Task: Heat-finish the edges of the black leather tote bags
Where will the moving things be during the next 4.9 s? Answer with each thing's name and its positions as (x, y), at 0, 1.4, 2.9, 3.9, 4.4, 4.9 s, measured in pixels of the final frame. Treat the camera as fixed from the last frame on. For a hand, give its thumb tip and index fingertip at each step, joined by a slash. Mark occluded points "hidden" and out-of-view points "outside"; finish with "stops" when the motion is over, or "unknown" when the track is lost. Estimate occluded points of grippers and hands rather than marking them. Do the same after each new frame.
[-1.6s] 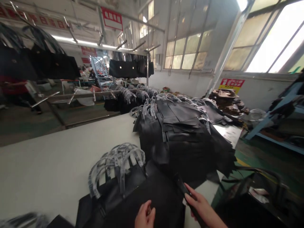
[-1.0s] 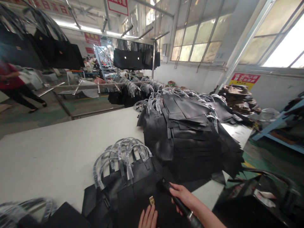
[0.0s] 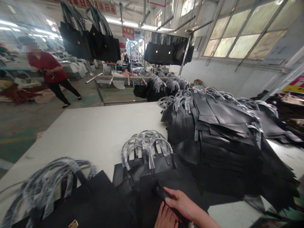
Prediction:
black handheld heat tool: (169, 199) (189, 193) (168, 188) (158, 193) (156, 204) (157, 204)
black leather tote panel with gold clasp: (165, 199) (84, 209) (75, 225) stops
black leather tote panel with gold clasp: hidden (163, 189) (164, 202) (164, 209) (170, 206) (173, 207)
left hand: (179, 220)/(178, 210) (115, 188)/(114, 181) (154, 182)/(154, 181) (148, 201)/(144, 190) (150, 202)/(148, 191) (151, 201)/(147, 189)
right hand: (166, 200)/(161, 189) (191, 198)/(189, 186) (169, 191)/(167, 180) (154, 195)/(153, 183) (154, 204)/(151, 190) (158, 207)/(154, 193)

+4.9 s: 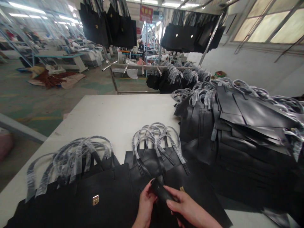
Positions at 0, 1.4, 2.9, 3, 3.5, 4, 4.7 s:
black handheld heat tool: (165, 196) (201, 186) (209, 183) (212, 181) (208, 187) (210, 184) outside
black leather tote panel with gold clasp: (181, 201) (180, 195) (182, 194) (182, 193) (183, 197) (186, 203) (179, 204)
left hand: (159, 191)/(155, 179) (171, 186)/(174, 175) (190, 168)/(189, 168) (190, 169)/(190, 168) (192, 171)/(191, 170) (192, 174)/(191, 173) (181, 169)/(182, 162)
right hand: (166, 199)/(162, 184) (196, 174)/(195, 170) (207, 176)/(202, 169) (209, 176)/(204, 168) (207, 180)/(200, 171) (208, 175)/(203, 167) outside

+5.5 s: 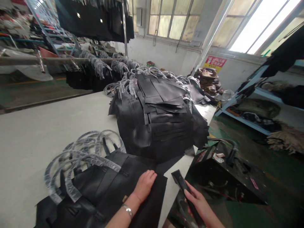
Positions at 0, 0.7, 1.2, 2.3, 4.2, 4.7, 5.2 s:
black handheld heat tool: (186, 193) (186, 196) (187, 196) (183, 198) hidden hidden (173, 179)
black leather tote panel with gold clasp: (131, 203) (129, 202) (131, 199) (130, 200) (133, 166) (99, 183) (127, 184)
left hand: (151, 178)/(156, 176) (163, 176)/(163, 178) (165, 179)/(166, 180) (156, 184)/(157, 175) (142, 164)/(142, 168) (122, 188)/(129, 192) unknown
right hand: (184, 188)/(184, 181) (188, 195)/(185, 187) (188, 196)/(186, 187) (181, 194)/(176, 186) unknown

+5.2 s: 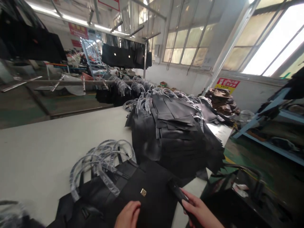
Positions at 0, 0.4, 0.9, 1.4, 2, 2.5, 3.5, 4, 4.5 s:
black handheld heat tool: (181, 199) (163, 194) (156, 185) (137, 209) (131, 212) (149, 188) (151, 189) (146, 198) (139, 209)
black leather tote panel with gold clasp: (137, 194) (144, 200) (144, 200) (144, 200) (144, 200) (142, 211) (140, 216) outside outside
right hand: (181, 197)/(179, 187) (155, 185)/(155, 179) (148, 177)/(148, 172) (136, 214)/(133, 203) (127, 218)/(126, 203) (141, 186)/(143, 176) (150, 193)/(152, 182) unknown

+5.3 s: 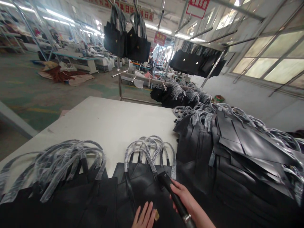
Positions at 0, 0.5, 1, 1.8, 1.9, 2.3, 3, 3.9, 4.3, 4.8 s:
black handheld heat tool: (173, 193) (180, 187) (196, 190) outside outside outside outside outside outside outside
black leather tote panel with gold clasp: (153, 212) (153, 212) (153, 212) (148, 221) (149, 221) outside outside outside stops
right hand: (171, 182)/(170, 178) (177, 177)/(175, 175) (190, 176)/(189, 170) outside outside outside outside/(206, 216) outside/(165, 218) outside/(157, 216) outside/(145, 222)

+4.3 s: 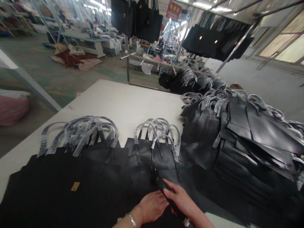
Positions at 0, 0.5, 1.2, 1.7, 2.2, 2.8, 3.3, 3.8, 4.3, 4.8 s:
black handheld heat tool: (167, 191) (156, 194) (151, 186) (156, 184) (157, 177) (207, 206) (206, 210) (189, 212) (187, 213) (196, 209)
black leather tote panel with gold clasp: (161, 196) (161, 196) (161, 196) (161, 196) (161, 196) (152, 192) (135, 202) (136, 207) stops
left hand: (167, 209)/(169, 205) (166, 211)/(167, 207) (164, 209)/(163, 208) (166, 209)/(166, 206) (154, 192)/(159, 182) (147, 170)/(142, 172) (164, 187)/(165, 188) (166, 204)/(170, 196) (166, 204)/(171, 196) (165, 194)/(170, 189)
right hand: (162, 187)/(161, 177) (153, 189)/(152, 179) (143, 179)/(143, 173) (149, 178)/(150, 170) (154, 174)/(158, 163) (207, 217)/(207, 200) (205, 220)/(207, 202) (188, 219)/(187, 200) (186, 216)/(185, 200) (194, 212)/(194, 197)

